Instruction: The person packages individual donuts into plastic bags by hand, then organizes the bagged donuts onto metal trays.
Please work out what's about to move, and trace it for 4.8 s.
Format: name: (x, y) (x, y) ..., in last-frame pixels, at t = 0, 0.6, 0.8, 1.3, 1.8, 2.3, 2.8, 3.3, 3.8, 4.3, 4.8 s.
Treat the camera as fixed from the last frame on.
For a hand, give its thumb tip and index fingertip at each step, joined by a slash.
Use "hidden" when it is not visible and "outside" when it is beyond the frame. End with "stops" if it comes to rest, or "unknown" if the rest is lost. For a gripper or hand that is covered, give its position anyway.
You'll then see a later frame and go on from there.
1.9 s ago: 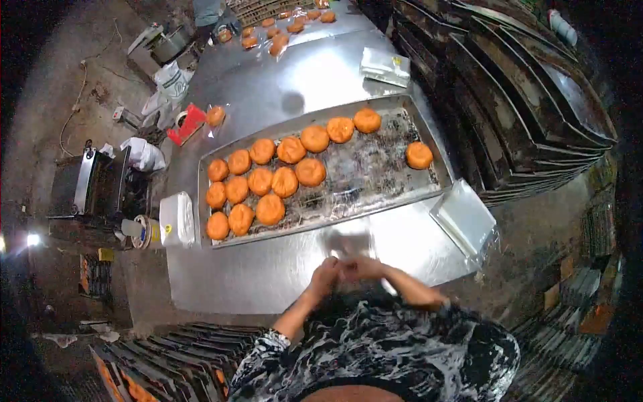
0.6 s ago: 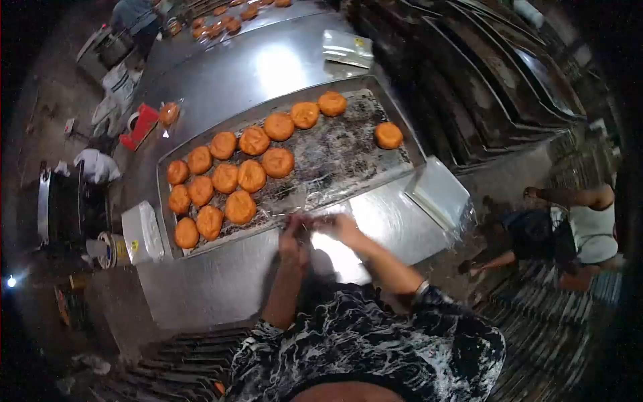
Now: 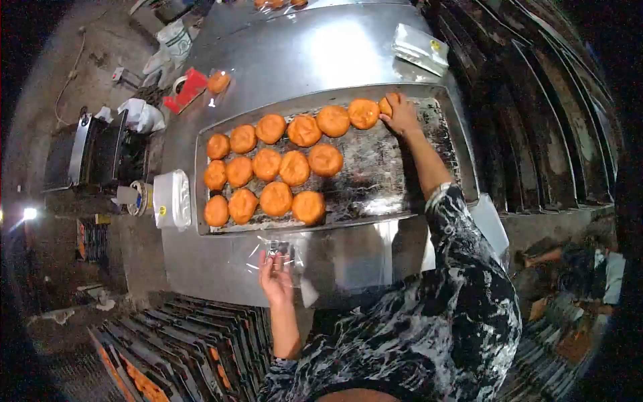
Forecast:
orange donut: (389, 106) (294, 270) (264, 269) hidden hidden hidden hidden hidden hidden hidden hidden
orange donut: (276, 199) (276, 199) (276, 199) (276, 199) (276, 199) (276, 199) (276, 199) (231, 234) (251, 271) (287, 219) (287, 219)
clear plastic bag: (266, 256) (277, 246) (265, 262) hidden hidden hidden hidden hidden hidden hidden hidden
clear plastic bag: hidden hidden hidden hidden (369, 291) (340, 291) (200, 264) (192, 250) (222, 258) (287, 221) (287, 221)
left hand: (268, 259)/(263, 250) (271, 255)/(278, 231) (268, 277)/(282, 257) (353, 285)/(354, 276) (380, 298)/(377, 295) (359, 297)/(360, 292) (220, 270)/(220, 260) (209, 244)/(213, 228) (241, 269)/(256, 249) (334, 280)/(335, 271) (315, 272)/(317, 267)
right hand: (382, 116)/(389, 97) (294, 285)/(304, 246) (280, 284)/(302, 257) (311, 271)/(323, 244) (382, 304)/(390, 306) (361, 294)/(362, 293) (245, 252)/(247, 238) (228, 243)/(243, 216) (260, 260)/(277, 232) (219, 202)/(229, 197) (367, 164)/(392, 152)

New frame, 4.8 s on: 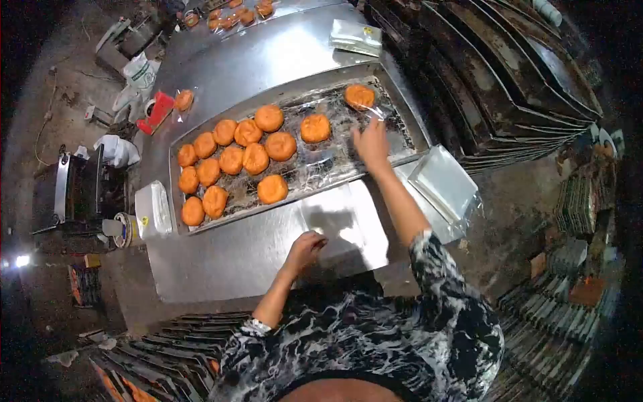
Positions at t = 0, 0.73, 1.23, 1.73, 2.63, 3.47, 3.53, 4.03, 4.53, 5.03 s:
orange donut: (187, 155) (187, 155) (187, 155) (187, 155) (194, 164) (257, 139) (239, 79) hidden hidden hidden
clear plastic bag: hidden (310, 199) (286, 223) (211, 208) (141, 254) (259, 139) (239, 81) hidden hidden hidden
clear plastic bag: hidden hidden hidden hidden hidden hidden hidden (323, 240) (302, 234) (268, 265)
left hand: (324, 244)/(324, 239) (296, 216)/(303, 214) (312, 235)/(317, 235) (238, 217)/(238, 213) (154, 266)/(154, 258) (314, 262)/(312, 258) (317, 263)/(316, 258) (328, 253)/(327, 250) (318, 255)/(318, 256) (280, 275)/(282, 264)
right hand: (356, 131)/(375, 117) (312, 241)/(307, 234) (313, 237)/(319, 243) (244, 194)/(241, 194) (197, 181)/(190, 160) (262, 130)/(266, 121) (250, 149)/(256, 128) (329, 266)/(329, 263) (314, 225)/(308, 224) (275, 264)/(285, 268)

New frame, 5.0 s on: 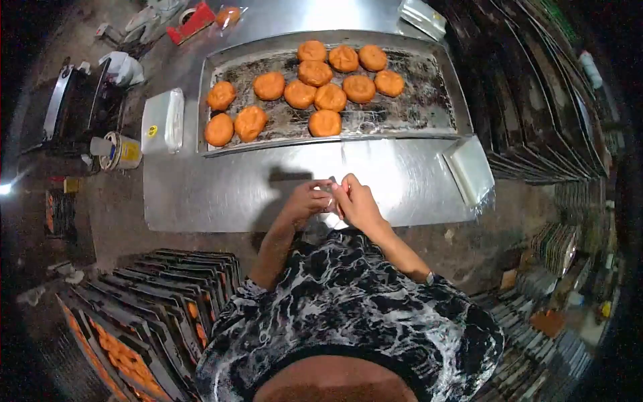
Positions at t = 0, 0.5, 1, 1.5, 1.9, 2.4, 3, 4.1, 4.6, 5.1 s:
orange donut: (325, 124) (325, 124) (322, 122) (298, 162) (334, 120) hidden hidden hidden hidden hidden
orange donut: (314, 72) (314, 72) (314, 72) (314, 72) (314, 72) (314, 72) (314, 72) (310, 159) (314, 130) outside
clear plastic bag: (323, 186) (301, 177) (251, 169) (282, 147) (340, 129) hidden hidden hidden hidden hidden
clear plastic bag: hidden hidden hidden hidden hidden (382, 175) (315, 122) (288, 135) (306, 124) outside
left hand: (333, 199)/(335, 189) (348, 183)/(351, 180) (236, 167)/(247, 160) (274, 158)/(275, 131) (364, 202)/(360, 192) (370, 192)/(371, 193) (305, 161)/(305, 137) (291, 137)/(283, 114) (302, 134)/(303, 119) (354, 207)/(357, 195)
right hand: (336, 186)/(344, 193) (352, 174)/(339, 171) (318, 126)/(326, 121) (300, 165)/(323, 126) (343, 99)/(341, 92) (373, 208)/(372, 206) (339, 138)/(313, 126) (319, 149)/(342, 122) (319, 133)/(348, 111) (312, 75)/(314, 65)

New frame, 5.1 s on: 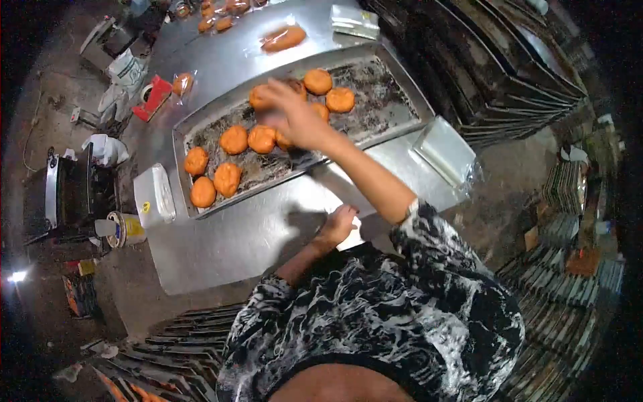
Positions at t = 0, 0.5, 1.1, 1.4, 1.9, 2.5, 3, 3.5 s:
orange donut: (284, 139) (284, 139) (284, 139) (282, 135) (241, 183) hidden hidden hidden
clear plastic bag: hidden (346, 201) (258, 203) (199, 233) (239, 183) hidden hidden hidden
clear plastic bag: hidden hidden hidden hidden hidden (315, 205) (318, 195) (300, 194)
left hand: (357, 225)/(357, 213) (356, 219)/(356, 218) (251, 203)/(256, 195) (192, 229)/(195, 225) (236, 194)/(250, 178) (310, 212)/(318, 213) (324, 214)/(326, 210) (301, 207)/(307, 204)
right hand: (278, 124)/(277, 114) (361, 225)/(362, 221) (276, 189)/(272, 187) (275, 144)/(284, 129) (253, 201)/(248, 184) (289, 205)/(288, 190) (329, 217)/(335, 218) (306, 209)/(315, 210)

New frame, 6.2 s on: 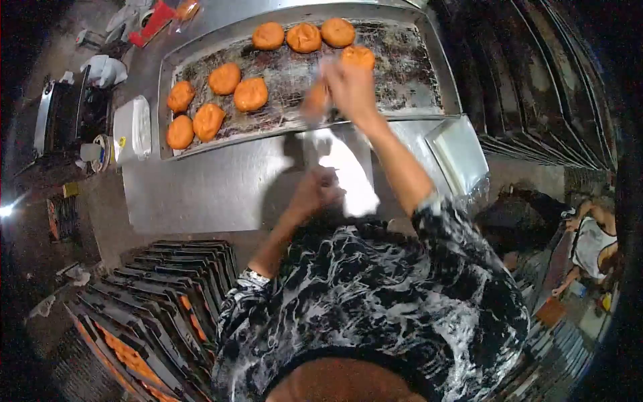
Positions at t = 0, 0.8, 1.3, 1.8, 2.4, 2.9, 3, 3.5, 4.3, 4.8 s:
orange donut: (359, 58) (359, 58) (359, 58) (359, 58) (310, 85) (276, 110) (296, 104) hidden hidden hidden
clear plastic bag: hidden (340, 164) (340, 117) (335, 88) (229, 128) (273, 109) (300, 107) hidden hidden hidden
stack of clear plastic bags: (340, 173) (340, 173) (340, 173) (340, 173) (340, 173) (340, 173) (340, 173) (344, 165) (320, 145) (325, 155)
left hand: (334, 185)/(332, 171) (345, 160)/(340, 152) (338, 152)/(337, 144) (367, 151)/(367, 137) (220, 127)/(222, 118) (287, 120)/(300, 112) (309, 135)/(317, 126) (324, 151)/(313, 149) (333, 155)/(342, 140) (334, 170)/(338, 168)
right hand: (311, 94)/(315, 73) (351, 173)/(357, 161) (382, 125)/(368, 126) (383, 102)/(362, 93) (312, 101)/(311, 77) (293, 136)/(310, 106) (310, 121)/(319, 104) (359, 165)/(372, 149) (331, 164)/(333, 158) (344, 201)/(346, 198)

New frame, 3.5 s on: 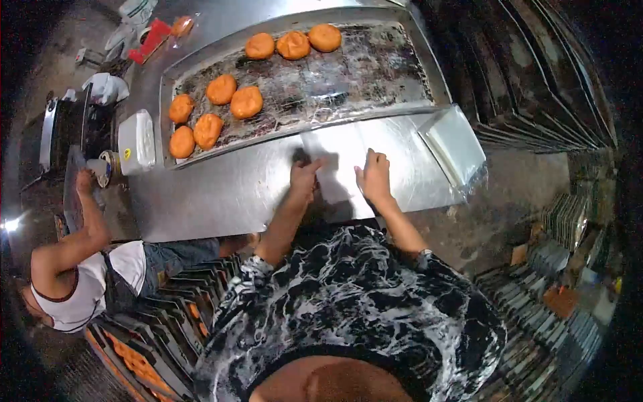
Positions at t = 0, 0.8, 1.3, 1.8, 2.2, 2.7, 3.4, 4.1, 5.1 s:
orange donut: (325, 37) (325, 37) (325, 37) (325, 37) (325, 37) (253, 178) hidden hidden hidden
orange donut: (208, 131) (208, 131) (208, 131) (208, 131) (208, 131) (208, 131) (208, 131) (208, 131) (236, 139)
clear plastic bag: hidden hidden hidden (336, 168) (255, 167) (227, 178) (336, 40) hidden hidden
clear plastic bag: hidden hidden hidden hidden hidden hidden (342, 176) (340, 154) (209, 140)
stack of clear plastic bags: (340, 171) (314, 152) (321, 161) (328, 177) stops
left hand: (320, 158)/(310, 157) (328, 162)/(335, 146) (332, 176)/(337, 173) (348, 173)/(352, 168) (245, 163)/(247, 148) (213, 193)/(215, 178) (361, 196)/(358, 187) (352, 170)/(347, 168) (201, 150)/(216, 127)
right hand: (357, 169)/(369, 151) (330, 169)/(332, 163) (343, 206)/(346, 203) (349, 177)/(337, 174) (307, 120)/(306, 100) (272, 188)/(263, 180) (346, 101)/(346, 90) (341, 142)/(325, 144) (258, 146)/(265, 122)

